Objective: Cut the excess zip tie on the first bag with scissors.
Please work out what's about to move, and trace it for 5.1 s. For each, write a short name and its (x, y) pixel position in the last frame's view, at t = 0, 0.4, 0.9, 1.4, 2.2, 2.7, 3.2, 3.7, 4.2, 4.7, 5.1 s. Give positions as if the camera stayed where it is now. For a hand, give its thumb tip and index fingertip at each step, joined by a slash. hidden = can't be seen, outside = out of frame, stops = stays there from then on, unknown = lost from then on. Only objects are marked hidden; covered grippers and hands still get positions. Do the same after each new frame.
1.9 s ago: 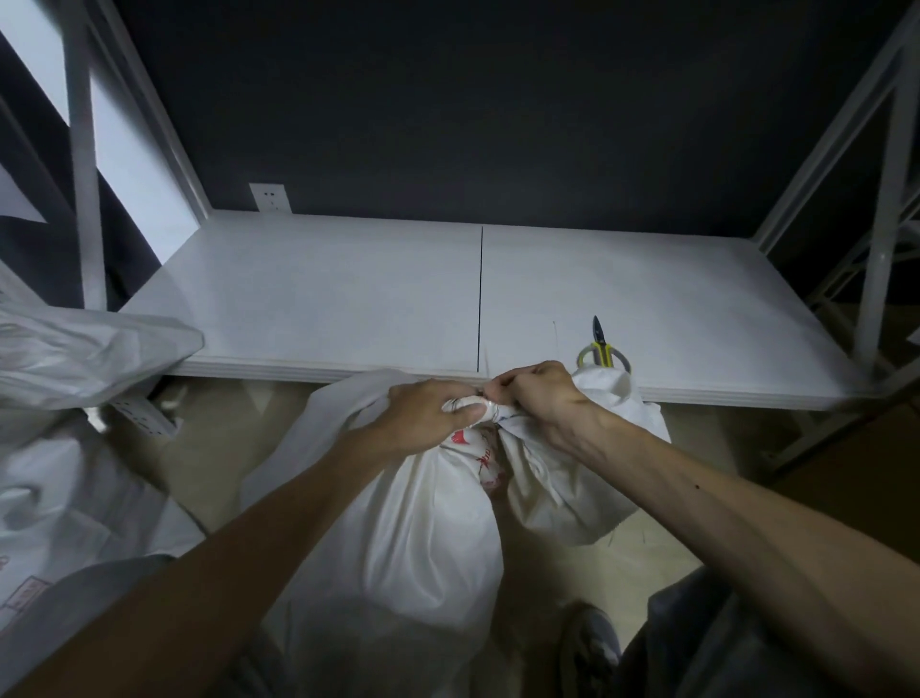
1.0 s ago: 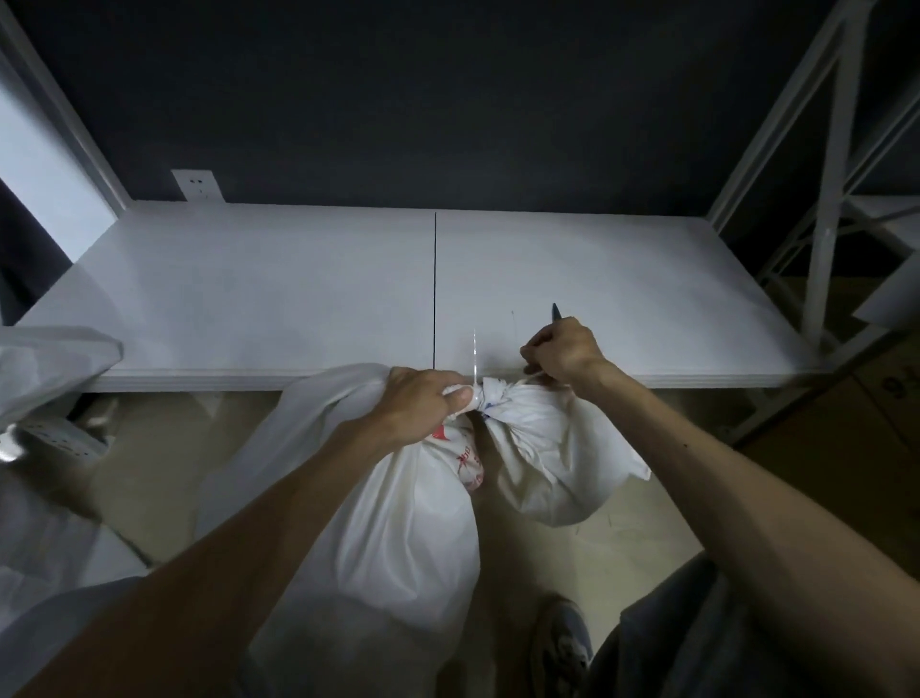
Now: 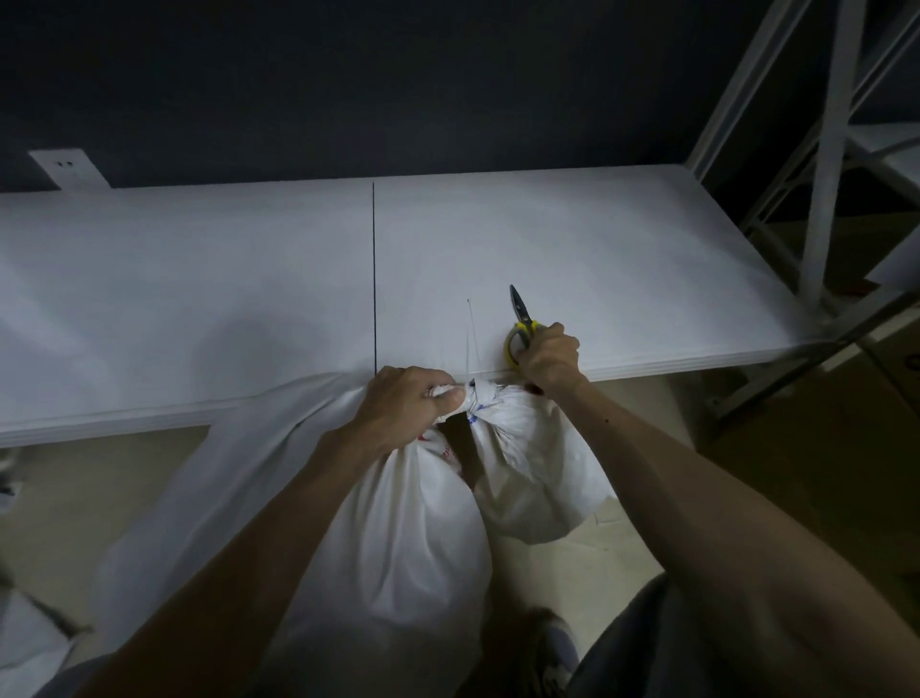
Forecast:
white woven sack with tied neck: (377, 525) (360, 550) (323, 612) outside outside outside outside outside outside outside outside
yellow-handled scissors: (525, 327) (524, 338) (469, 372) (380, 362) (358, 475) (371, 548) (337, 586) (331, 588) (331, 591) (317, 612) (332, 560)
thin white zip tie: (469, 380) (454, 393) (394, 417) (300, 478) (299, 479) (308, 478) (315, 481) (320, 484) (321, 486) (323, 486) (332, 506)
left hand: (459, 389)/(456, 393) (446, 404)/(445, 405) (394, 452)/(396, 438) (299, 513)/(308, 518) (290, 529)/(286, 497) (293, 534)/(279, 459) (299, 531)/(284, 456) (301, 540)/(291, 460) (303, 540)/(293, 460) (309, 539)/(283, 452) (311, 530)/(275, 453)
right hand: (536, 324)/(544, 330) (519, 341)/(546, 347) (468, 362)/(487, 368) (430, 378)/(426, 384) (419, 472)/(421, 466) (416, 514)/(426, 499) (378, 546)/(415, 507) (389, 548)/(409, 514) (392, 541)/(414, 515) (387, 544)/(408, 533) (393, 512)/(418, 499)

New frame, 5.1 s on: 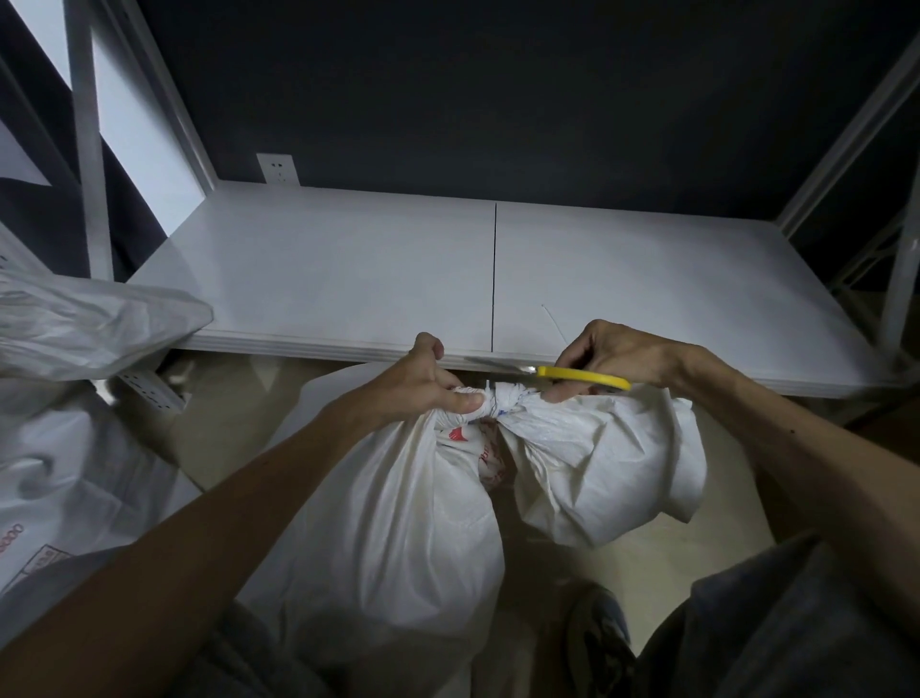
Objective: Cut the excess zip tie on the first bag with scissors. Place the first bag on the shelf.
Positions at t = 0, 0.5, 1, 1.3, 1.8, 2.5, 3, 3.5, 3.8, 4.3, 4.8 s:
white woven sack with tied neck: (411, 518) (435, 484) (463, 461) (471, 452) (468, 456) (416, 514) (384, 535) (356, 516) (314, 509) (320, 446) (250, 267)
yellow-handled scissors: (551, 371) (574, 313) (612, 326) (612, 321) (603, 323) stops
thin white zip tie: (490, 399) (520, 372) (556, 373) (557, 370) (555, 377) (515, 399) hidden hidden hidden hidden hidden
left hand: (485, 402)/(449, 363) (511, 375)/(507, 368) (548, 374)/(543, 368) (552, 369)/(545, 365) (548, 376)/(542, 377) (510, 399)/(500, 404) (420, 353)/(391, 364) (311, 198)/(291, 218) (314, 156)/(291, 166) (299, 119)/(244, 127) (158, 226)/outside
right hand: (544, 398)/(555, 400) (569, 311)/(582, 341) (607, 332)/(614, 348) (606, 333)/(615, 343) (601, 331)/(608, 343) (543, 353)/(550, 369) (440, 349)/(468, 342) (286, 353)/(346, 202) (169, 336)/(360, 165) (282, 253)/(339, 203) outside

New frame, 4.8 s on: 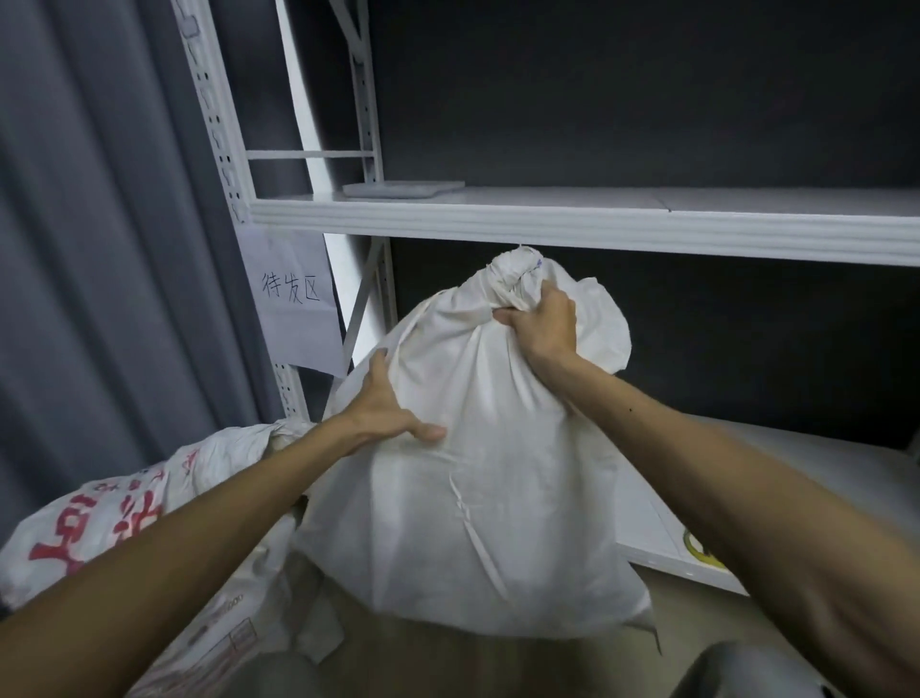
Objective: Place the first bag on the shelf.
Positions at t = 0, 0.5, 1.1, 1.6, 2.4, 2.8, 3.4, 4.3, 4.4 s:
white woven sack with tied neck: (474, 453) (461, 387) (462, 388) (454, 386) (407, 372) (404, 363) (401, 344) stops
left hand: (446, 432)/(390, 351) (457, 418)/(386, 360) (469, 351)/(444, 292) (465, 345)/(443, 295) (404, 347)/(355, 306) (403, 342)/(359, 308) (390, 361)/(378, 321) (364, 408)/(358, 374) (366, 409)/(356, 375)
right hand: (494, 313)/(523, 308) (472, 296)/(498, 262) (480, 349)/(517, 292) (508, 377)/(550, 340) (435, 364)/(466, 347) (411, 403)/(454, 380) (406, 403)/(440, 373) (424, 378)/(445, 364) (423, 370)/(451, 356)

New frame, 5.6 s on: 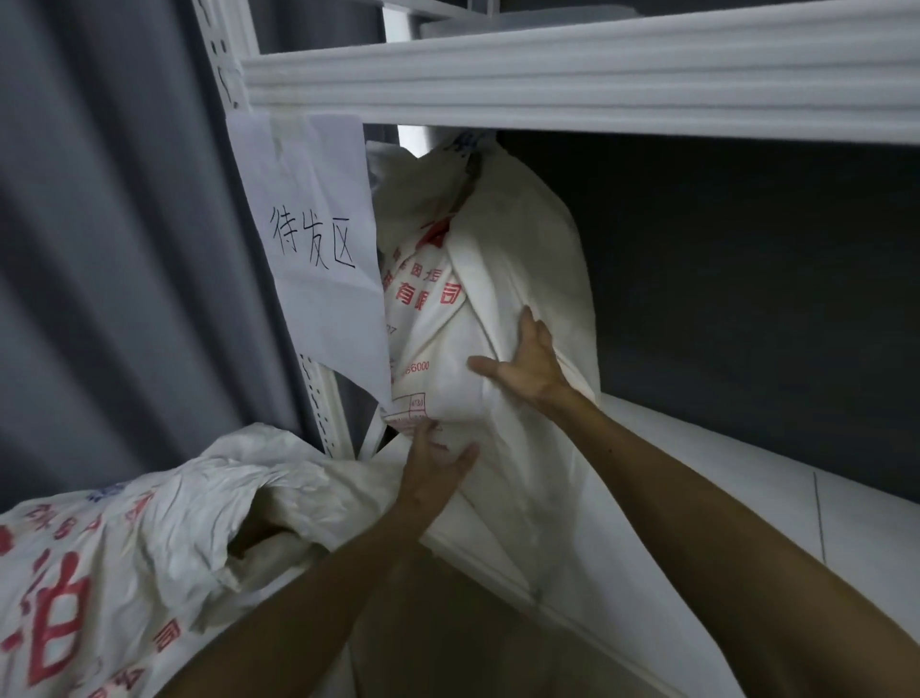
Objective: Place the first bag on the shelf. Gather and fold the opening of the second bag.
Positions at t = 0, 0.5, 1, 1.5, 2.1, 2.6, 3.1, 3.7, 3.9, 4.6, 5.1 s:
white woven sack with red and blue print: (151, 568) (151, 568) (151, 568) (224, 597) (227, 602) (272, 634) outside outside outside outside outside
left hand: (478, 445)/(444, 421) (465, 418)/(439, 400) (463, 445)/(439, 430) (164, 587)/(193, 556) (30, 646)/(16, 593) (83, 680)/(78, 666) outside outside outside outside outside
right hand: (470, 357)/(527, 306) (486, 389)/(530, 378) (505, 402)/(539, 388) (307, 531)/(340, 547) (160, 537)/(192, 533) (259, 619)/(288, 581) outside outside outside outside outside

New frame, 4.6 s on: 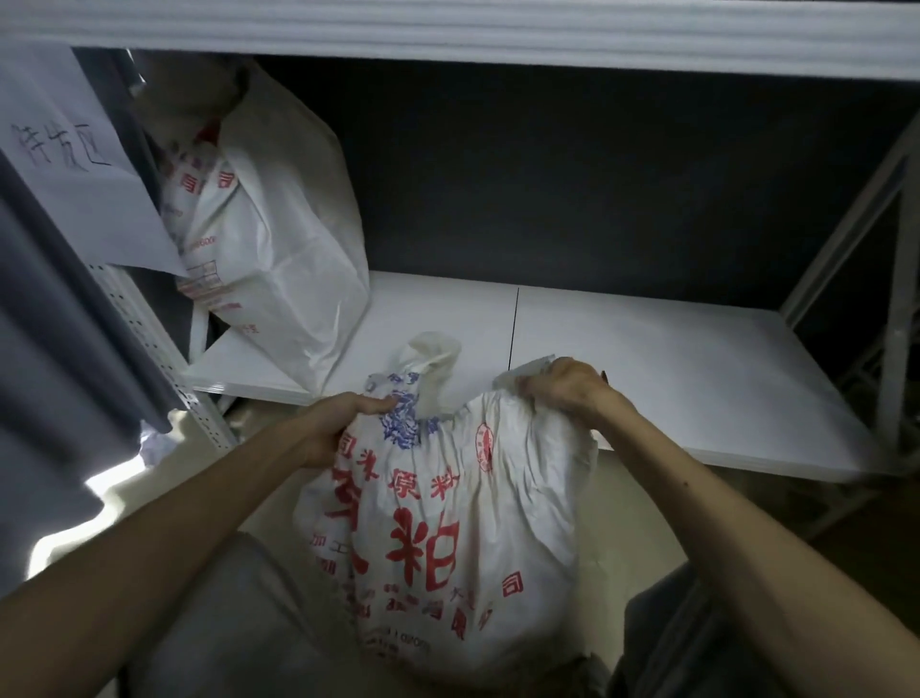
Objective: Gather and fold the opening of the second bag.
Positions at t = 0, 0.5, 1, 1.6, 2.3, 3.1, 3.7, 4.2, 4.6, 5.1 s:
white woven sack with red and blue print: (443, 525) (432, 557) (428, 501) (444, 446) (464, 460) (462, 450) stops
left hand: (400, 410)/(410, 423) (398, 441)/(401, 454) (371, 373)/(379, 366) (409, 330)/(421, 327) (456, 372)/(463, 374) (465, 371)/(452, 342) (477, 360)/(462, 335) stops
right hand: (527, 380)/(534, 390) (507, 457)/(507, 458) (509, 384)/(513, 364) (518, 341)/(506, 299) (522, 324)/(518, 320) (509, 339)/(520, 360) (486, 342)/(478, 344) (501, 339)/(520, 359) (485, 338)/(480, 359) (482, 343)/(470, 349)

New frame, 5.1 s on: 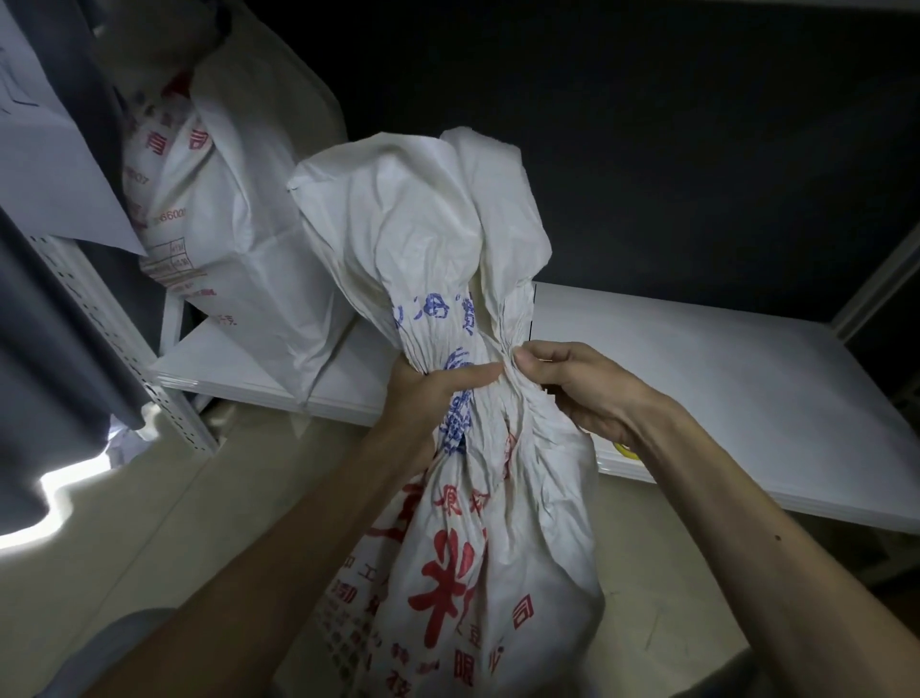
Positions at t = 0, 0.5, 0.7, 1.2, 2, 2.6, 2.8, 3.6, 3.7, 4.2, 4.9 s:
right hand: (508, 359)/(491, 365) (525, 344)/(554, 384) (512, 350)/(535, 389) (516, 366)/(493, 367) (541, 345)/(551, 371) (505, 362)/(495, 363) (507, 376)/(513, 359) (531, 378)/(542, 392) (514, 397)/(520, 402) (504, 361)/(506, 352) (521, 388)/(537, 395)

